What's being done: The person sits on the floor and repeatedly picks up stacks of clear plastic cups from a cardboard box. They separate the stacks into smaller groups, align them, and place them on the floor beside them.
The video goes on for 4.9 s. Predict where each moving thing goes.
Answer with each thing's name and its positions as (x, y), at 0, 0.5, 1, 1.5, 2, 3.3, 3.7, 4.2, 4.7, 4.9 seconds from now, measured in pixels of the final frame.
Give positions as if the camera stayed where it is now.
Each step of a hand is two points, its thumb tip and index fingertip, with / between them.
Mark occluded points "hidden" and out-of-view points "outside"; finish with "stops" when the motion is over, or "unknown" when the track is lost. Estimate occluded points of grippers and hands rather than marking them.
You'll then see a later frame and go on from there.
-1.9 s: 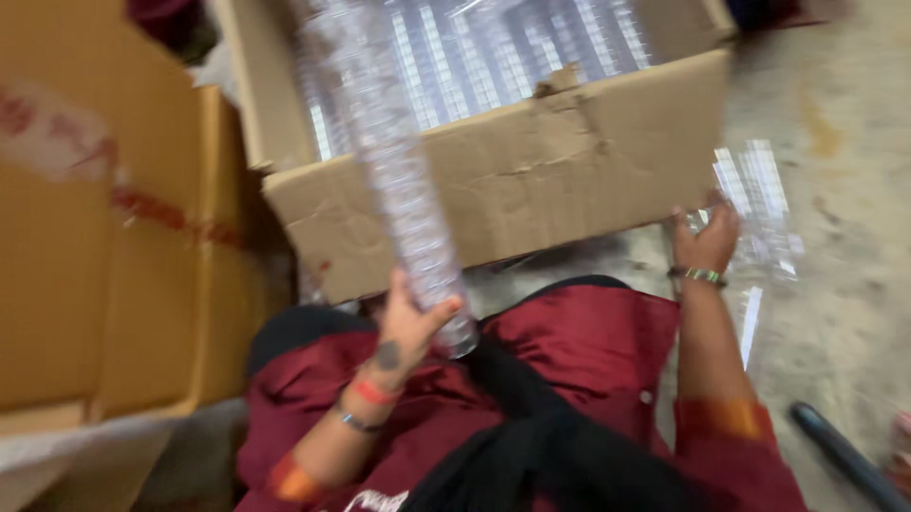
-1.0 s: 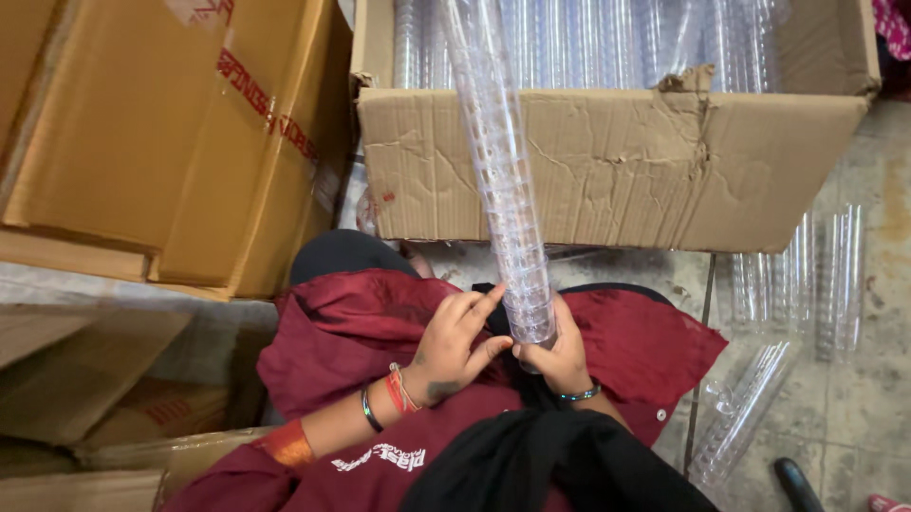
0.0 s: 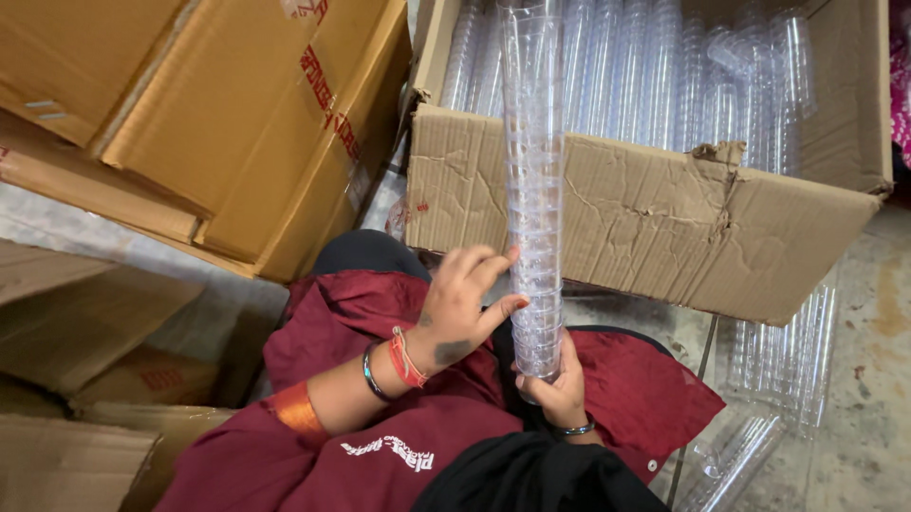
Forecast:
stack of clear plastic cups: (534, 196) (533, 192) (518, 217) (491, 252) (477, 261) (520, 247) (605, 241) (539, 230) (541, 235) (560, 233)
stack of clear plastic cups: hidden hidden hidden hidden hidden (541, 57) (541, 57) (541, 57) (540, 36) outside
short stack of clear plastic cups: hidden hidden hidden hidden (529, 291) (815, 319) (821, 320) hidden hidden hidden
left hand: (525, 303)/(514, 251) (526, 285)/(511, 258) (507, 246)/(480, 180) (518, 276)/(490, 224) (487, 327)/(500, 257) (557, 291)/(542, 257) (579, 181)/(586, 162) (563, 146)/(532, 140) (540, 86)/(537, 83) (503, 104)/(508, 100)
right hand: (523, 377)/(543, 321) (525, 376)/(544, 321) (522, 379)/(548, 325) (503, 348)/(546, 282) (494, 314)/(540, 260) (739, 335)/(802, 339) (570, 278)/(608, 260) (563, 275)/(585, 243) (570, 277)/(593, 240) (560, 281)/(601, 248)

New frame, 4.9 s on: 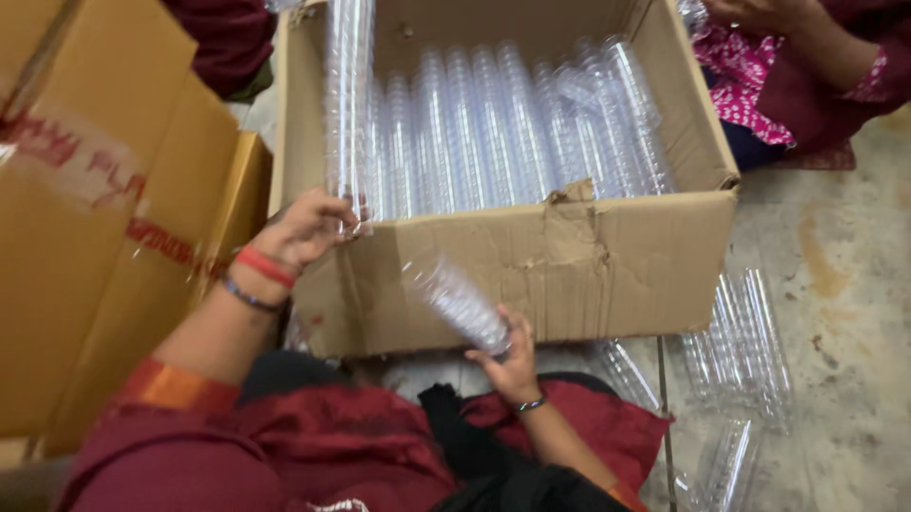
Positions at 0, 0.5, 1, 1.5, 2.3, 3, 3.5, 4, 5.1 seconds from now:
stack of clear plastic cups: (461, 306) (646, 386) (589, 480) hidden hidden hidden hidden hidden hidden
stack of clear plastic cups: (350, 107) (380, 361) (366, 448) (407, 282) (461, 267) (435, 252) (424, 252) (378, 268) (306, 315)
left hand: (353, 209)/(360, 202) (191, 450)/(179, 415) (162, 441)/(155, 432) (207, 273)/(128, 233) (433, 471)/(416, 407) (423, 412)/(392, 343) (404, 363)/(367, 308) (350, 315)/(342, 267) (317, 473)/(332, 386)
right hand: (477, 353)/(503, 310) (645, 439)/(706, 411) (631, 509)/(646, 459) (473, 469)/(485, 415) (453, 438)/(448, 394) (441, 442)/(436, 400) (427, 451)/(428, 405) (419, 450)/(433, 392) (389, 423)/(411, 355)

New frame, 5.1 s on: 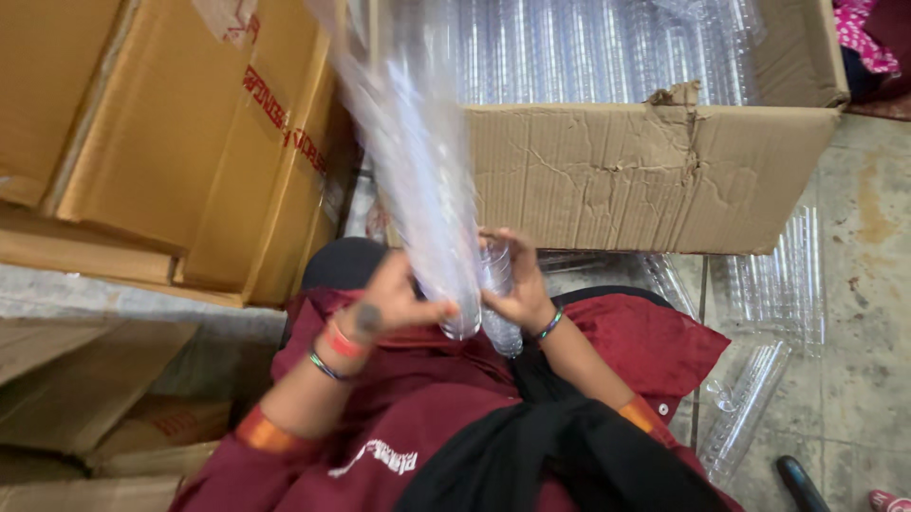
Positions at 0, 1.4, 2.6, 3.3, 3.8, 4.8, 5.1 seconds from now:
stack of clear plastic cups: (420, 178) (496, 168) (533, 207) (524, 217) (526, 228) (490, 250) (462, 251)
left hand: (450, 304)/(455, 238) (533, 285)/(515, 242) (532, 334)/(520, 265) (521, 298)/(492, 221) (507, 263)/(492, 229) (483, 259)/(445, 200) (444, 261)/(419, 192)
right hand: (476, 294)/(506, 233) (619, 282)/(634, 246) (542, 328)/(546, 290) (541, 339)/(547, 295) (542, 346)/(550, 299) (486, 297)/(524, 245) (483, 302)/(519, 254)

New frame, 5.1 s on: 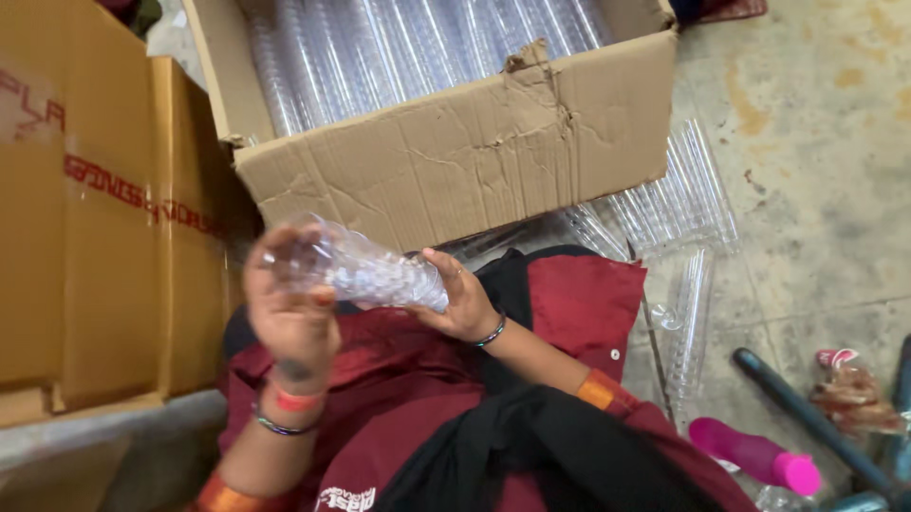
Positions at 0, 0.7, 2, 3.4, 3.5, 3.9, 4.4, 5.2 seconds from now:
stack of clear plastic cups: (363, 273) (411, 267) (356, 301) (461, 238) (461, 233) (448, 240) (460, 247) (606, 162)
stack of clear plastic cups: hidden (399, 23) (399, 23) (399, 23) (399, 23) (399, 23) (392, 7) (415, 268)
left hand: (329, 297)/(283, 234) (417, 284)/(375, 236) (388, 325)/(367, 267) (476, 155)/(418, 98) (439, 62)/(385, 22) (453, 104)/(434, 129) (405, 58)/(404, 62) (275, 383)/(239, 346)
right hand: (414, 312)/(428, 255) (414, 302)/(441, 246) (446, 339)/(447, 269) (457, 259)/(465, 214) (454, 258)/(460, 215) (453, 268)/(449, 233) (458, 272)/(445, 235) (602, 188)/(625, 141)

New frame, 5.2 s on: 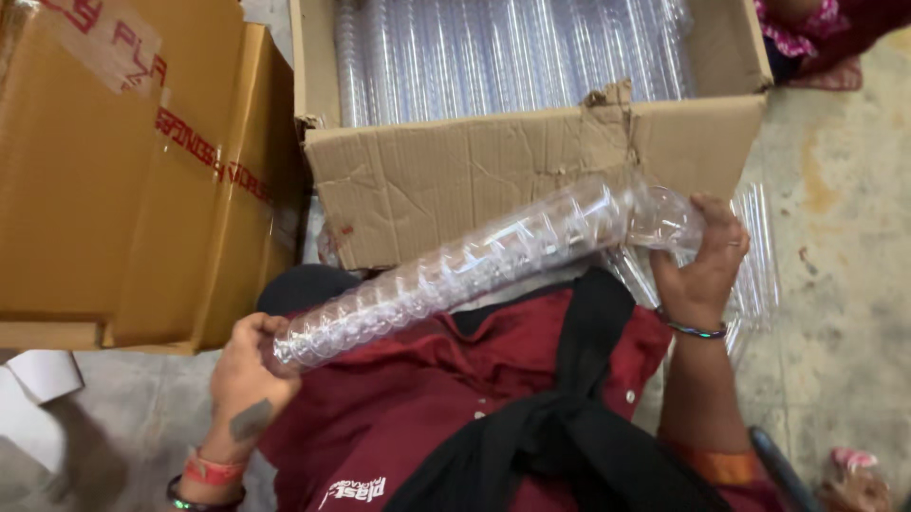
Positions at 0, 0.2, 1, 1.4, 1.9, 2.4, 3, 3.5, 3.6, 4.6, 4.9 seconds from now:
stack of clear plastic cups: (666, 220) (648, 274) hidden hidden hidden hidden hidden hidden hidden hidden hidden
stack of clear plastic cups: (448, 277) (425, 313) (483, 193) (491, 186) (504, 169) (498, 162) (481, 159) (408, 181) (376, 206) (347, 277) (243, 298)
short stack of clear plastic cups: hidden hidden hidden hidden hidden hidden hidden hidden hidden (424, 296) (537, 243)
left hand: (295, 361)/(270, 318) (258, 373)/(248, 335) (438, 276)/(424, 234) (482, 338)/(465, 287) (489, 329)/(473, 292) (504, 284)/(472, 219) (483, 221)/(451, 166) (419, 200)/(399, 164) (406, 231)/(380, 200) (385, 344)/(378, 283) (357, 342)/(326, 260)
right hand: (655, 244)/(691, 204) (658, 289)/(677, 241) (492, 335)/(491, 293) (490, 321)/(483, 285) (495, 323)/(486, 286) (487, 328)/(482, 282) (473, 336)/(474, 294) (465, 333)/(481, 277) (456, 336)/(474, 271) (430, 345)/(447, 280) (494, 284)/(511, 257)

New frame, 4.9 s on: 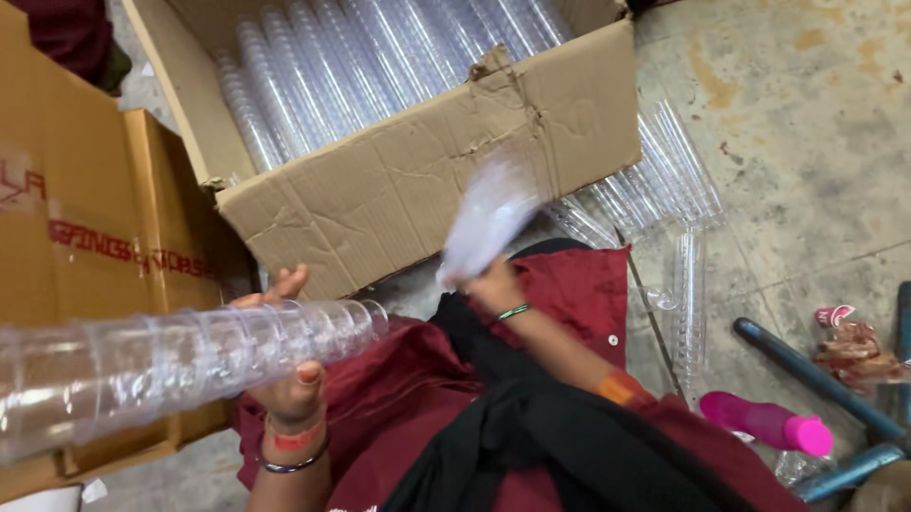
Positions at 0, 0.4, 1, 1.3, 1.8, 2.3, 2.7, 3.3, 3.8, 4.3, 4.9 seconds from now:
stack of clear plastic cups: (199, 363) (320, 284) (507, 175) (472, 197) (457, 206) (487, 186) (531, 172) (620, 219) (547, 271) hidden hidden
stack of clear plastic cups: hidden (282, 84) (282, 84) (282, 84) (282, 84) (238, 41) (252, 155) (364, 342) (324, 329) (420, 194) (436, 156)
short stack of clear plastic cups: (487, 220) (675, 155) (668, 157) (668, 157) (668, 157) (668, 157) (668, 157) hidden hidden hidden hidden
left hand: (325, 363)/(270, 298) (417, 308)/(379, 264) (392, 132)/(363, 107) (327, 142)/(307, 158) (344, 151)/(318, 166) (291, 104)/(292, 114) (282, 326)/(224, 277) (211, 456)/(185, 413) (98, 374)/(93, 361) (299, 227)/(257, 194) (469, 330)/(436, 272)
right hand: (458, 272)/(465, 241) (647, 210)/(695, 185) (483, 243)/(500, 218) (473, 251)/(491, 226) (472, 253)/(483, 216) (482, 239)/(505, 207) (554, 223)/(585, 181) (663, 230)/(680, 183) (602, 288)/(594, 239) (482, 325)/(466, 286) (479, 303)/(460, 275)

